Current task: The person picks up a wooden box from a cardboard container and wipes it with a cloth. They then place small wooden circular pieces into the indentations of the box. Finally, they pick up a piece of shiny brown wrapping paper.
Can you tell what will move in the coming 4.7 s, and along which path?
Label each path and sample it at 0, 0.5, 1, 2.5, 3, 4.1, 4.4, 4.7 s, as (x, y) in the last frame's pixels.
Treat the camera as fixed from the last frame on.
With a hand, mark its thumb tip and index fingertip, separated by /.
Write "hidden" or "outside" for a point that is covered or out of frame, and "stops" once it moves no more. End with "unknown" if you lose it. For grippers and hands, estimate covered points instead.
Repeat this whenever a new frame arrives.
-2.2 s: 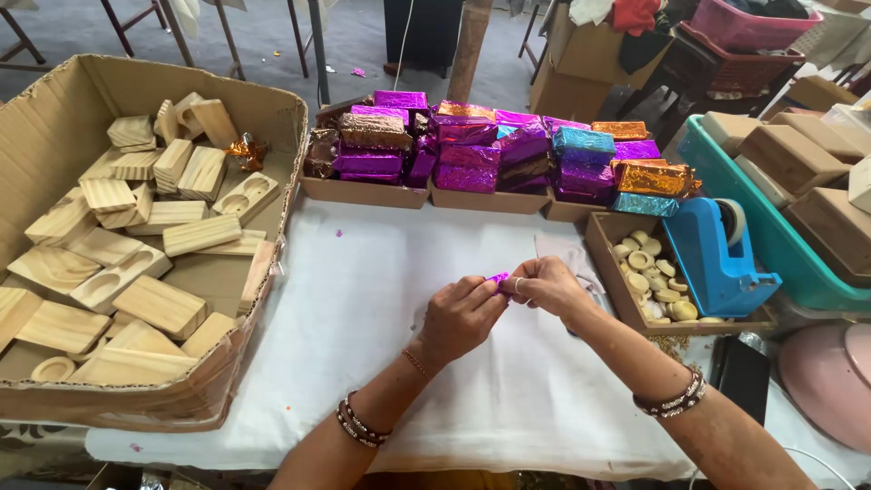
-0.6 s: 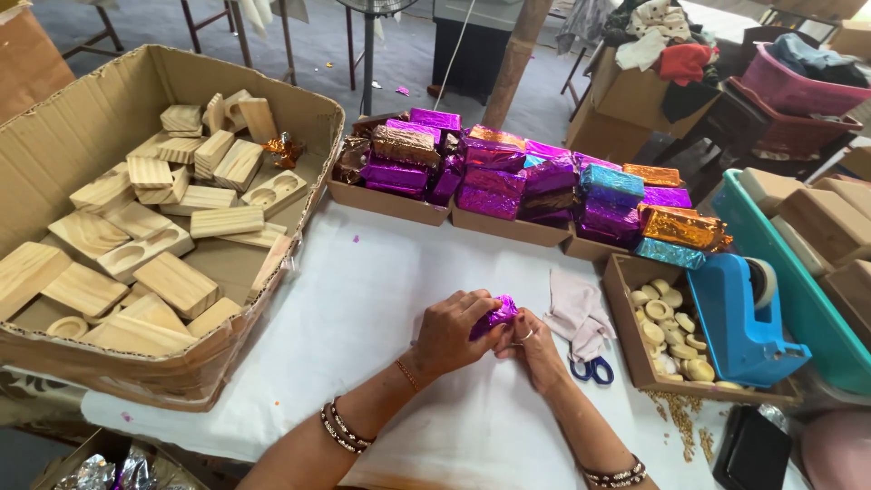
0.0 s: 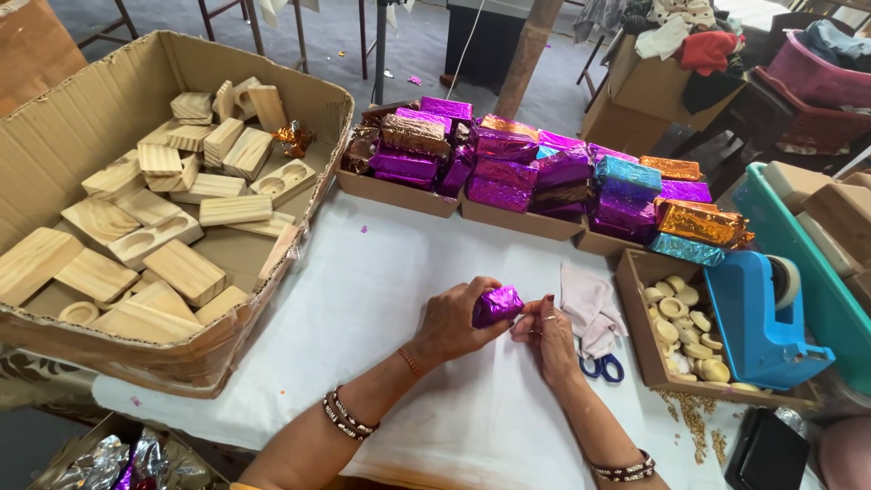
purple foil-wrapped box: (497, 306) (477, 299) (481, 294) (502, 305) (505, 314) (509, 299) (515, 293) (507, 292)
left hand: (508, 322)/(495, 283) (476, 278)/(463, 260) (460, 267)/(458, 265) (484, 292)/(477, 275) (496, 308)/(486, 287) (487, 291)/(471, 264) (483, 289)/(471, 269) (475, 281)/(472, 265)
right hand: (553, 297)/(522, 311) (516, 320)/(511, 301) (497, 334)/(504, 297) (533, 303)/(537, 285) (516, 314)/(538, 287) (543, 301)/(532, 296) (548, 299)/(540, 294) (545, 301)/(536, 289)

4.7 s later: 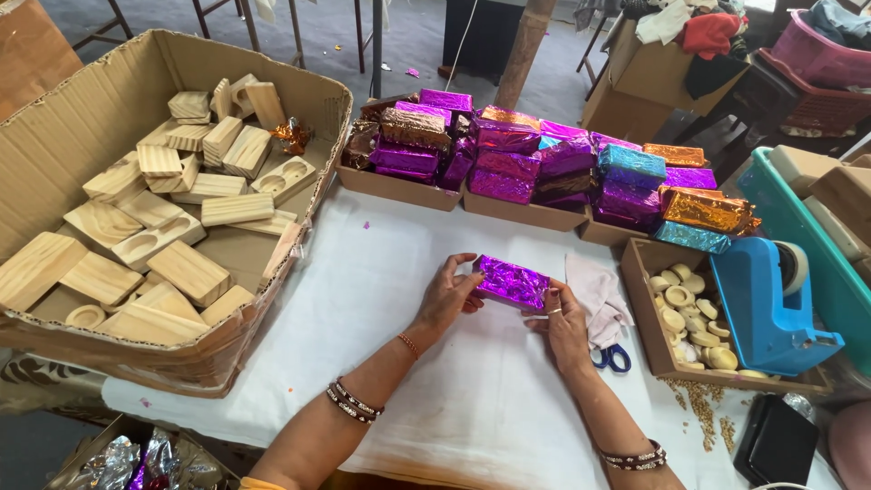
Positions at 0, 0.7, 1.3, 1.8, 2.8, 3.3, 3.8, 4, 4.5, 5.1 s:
purple foil-wrapped box: (512, 283) (509, 277) (514, 281) (509, 284) (452, 243) (504, 285) (501, 281) (497, 278) (487, 287) (490, 287)
left hand: (479, 273)/(475, 257) (471, 265)/(476, 263) (486, 279)/(479, 259) (491, 289)/(484, 269) (442, 254)/(430, 238) (497, 309)/(495, 263) (485, 288)/(477, 249) (480, 294)/(474, 244) (476, 302)/(477, 264) (467, 267)/(473, 272)
right hand: (550, 291)/(540, 280) (520, 302)/(539, 274) (541, 289)/(532, 283) (535, 291)/(529, 283) (523, 293)/(520, 283) (541, 285)/(527, 277) (544, 287)/(536, 276) (546, 289)/(536, 274) (543, 289)/(536, 277) (510, 313)/(519, 274)

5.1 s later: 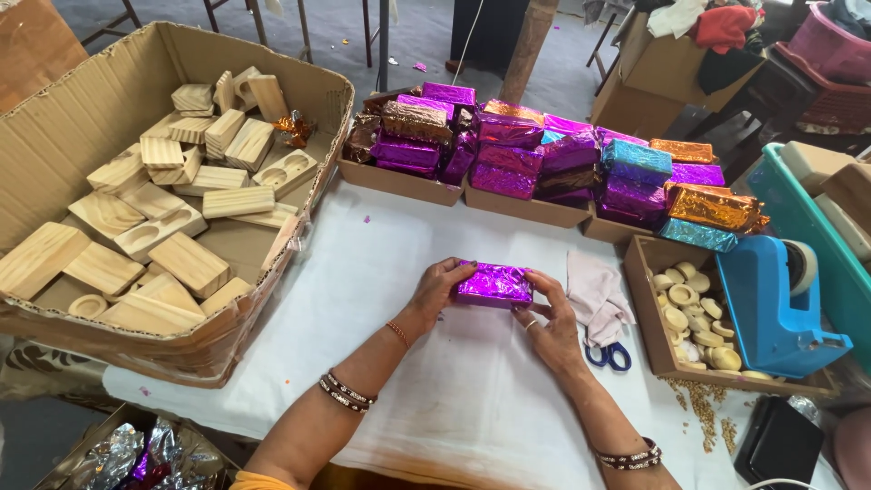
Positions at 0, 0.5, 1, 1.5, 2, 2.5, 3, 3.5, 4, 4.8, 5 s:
purple foil-wrapped box: (494, 284) (515, 278) (510, 279) (485, 253) (432, 173) (458, 104) (462, 115) stops
left hand: (471, 264)/(477, 270) (493, 286)/(490, 278) (490, 278)/(488, 273) (467, 266)/(461, 245) (431, 188)/(415, 180) (465, 110)/(438, 107) (468, 146)/(449, 141) (451, 288)/(443, 257) (487, 462)/(496, 404) (230, 189)/(205, 141) (130, 194)/(102, 172)
right hand: (513, 312)/(523, 272) (550, 281)/(541, 274) (545, 287)/(541, 266) (534, 293)/(538, 268) (526, 290)/(523, 279) (527, 294)/(525, 284) (522, 296)/(521, 287) (527, 291)/(527, 284) (537, 290)/(538, 284) stops

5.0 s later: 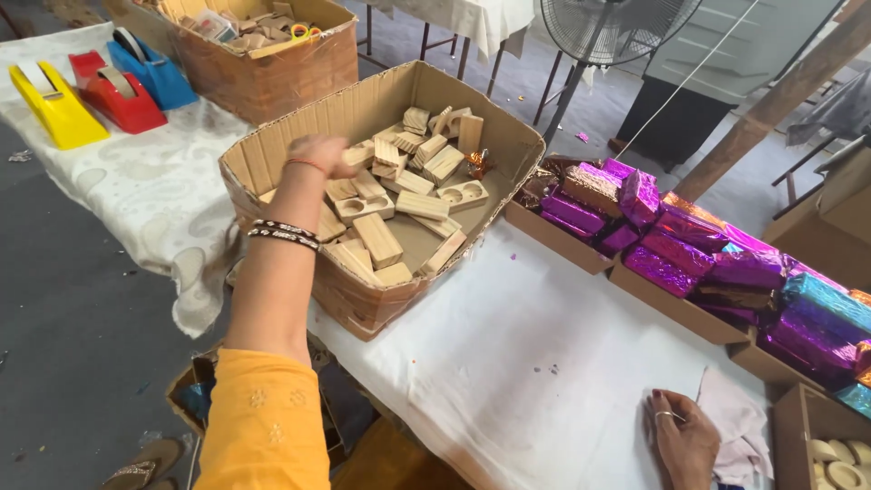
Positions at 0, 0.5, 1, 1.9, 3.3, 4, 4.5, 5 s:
grained wooden box: (269, 197) (286, 203) (301, 208) (502, 235) (617, 323) (588, 343) (575, 338) (572, 338)
left hand: (351, 172)/(340, 151) (313, 205)/(289, 202) (323, 216)/(306, 202) (499, 263)/(504, 211) (594, 335)/(619, 325) (568, 358)/(597, 326) (554, 362)/(567, 323) (449, 199)/(450, 168)
right hand: (661, 397)/(663, 395) (653, 398)/(654, 395) (652, 401)/(655, 398) (648, 399)/(650, 396) (643, 400)/(643, 396) (641, 399)/(642, 397) (641, 400)/(641, 397) (647, 401)/(648, 398)

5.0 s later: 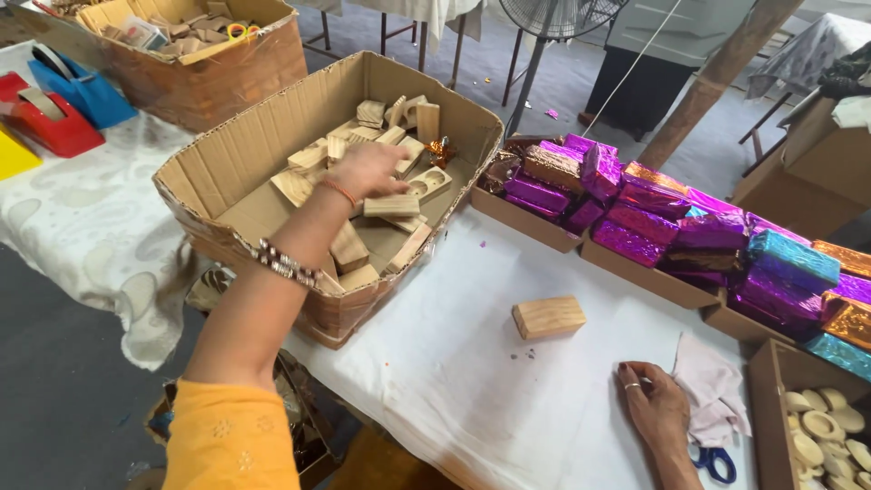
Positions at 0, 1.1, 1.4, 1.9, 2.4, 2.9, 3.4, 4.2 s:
pale wooden box with round indentations: hidden (339, 192) (363, 167) (359, 127) (444, 173) (510, 348) (507, 356) (560, 317)
left hand: (409, 190)/(407, 157) (343, 200)/(338, 185) (370, 147)/(353, 155) (372, 135)/(352, 123) (454, 196)/(459, 165) (499, 359)/(502, 332) (501, 377)/(520, 332) (552, 334)/(561, 292)

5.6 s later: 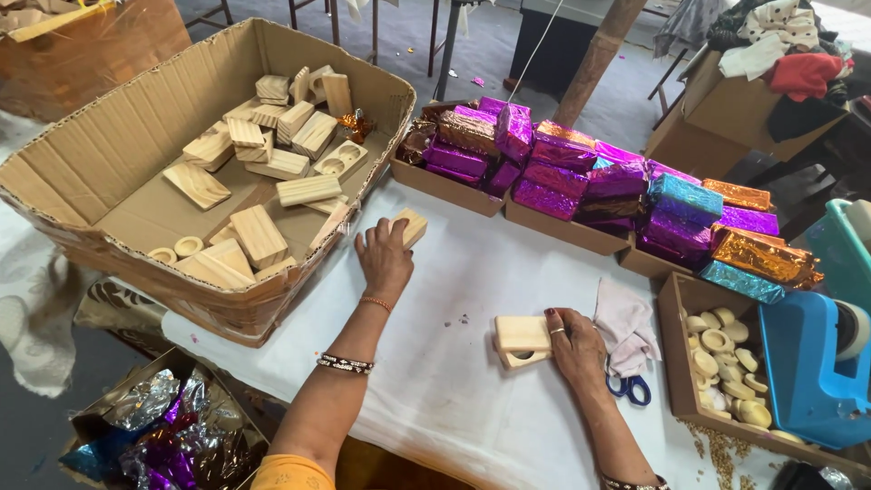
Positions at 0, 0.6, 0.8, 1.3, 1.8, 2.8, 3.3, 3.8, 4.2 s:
pale wooden box with round indentations: (524, 339) (540, 341) (525, 316) (523, 313) (528, 317) (532, 313) (544, 306) (512, 299) (546, 304)
pale pink cloth: (625, 325) (629, 304) (623, 306) (559, 282) (557, 313) (569, 305) (585, 301) (519, 298) (575, 306)
left hand: (409, 248)/(407, 217) (512, 365)/(534, 324) (502, 333)/(511, 297) (511, 340)/(513, 268) (514, 346)/(515, 266) (515, 320)/(512, 296) (530, 324)/(523, 299) (523, 320)/(519, 300) (531, 324)/(526, 300)
right hand: (552, 312)/(553, 312) (593, 313)/(608, 301) (597, 328)/(617, 314) (547, 307)/(557, 286) (572, 308)/(574, 305) (584, 302)/(586, 296) (601, 304)/(605, 297) (524, 304)/(530, 279) (592, 296)/(590, 290)

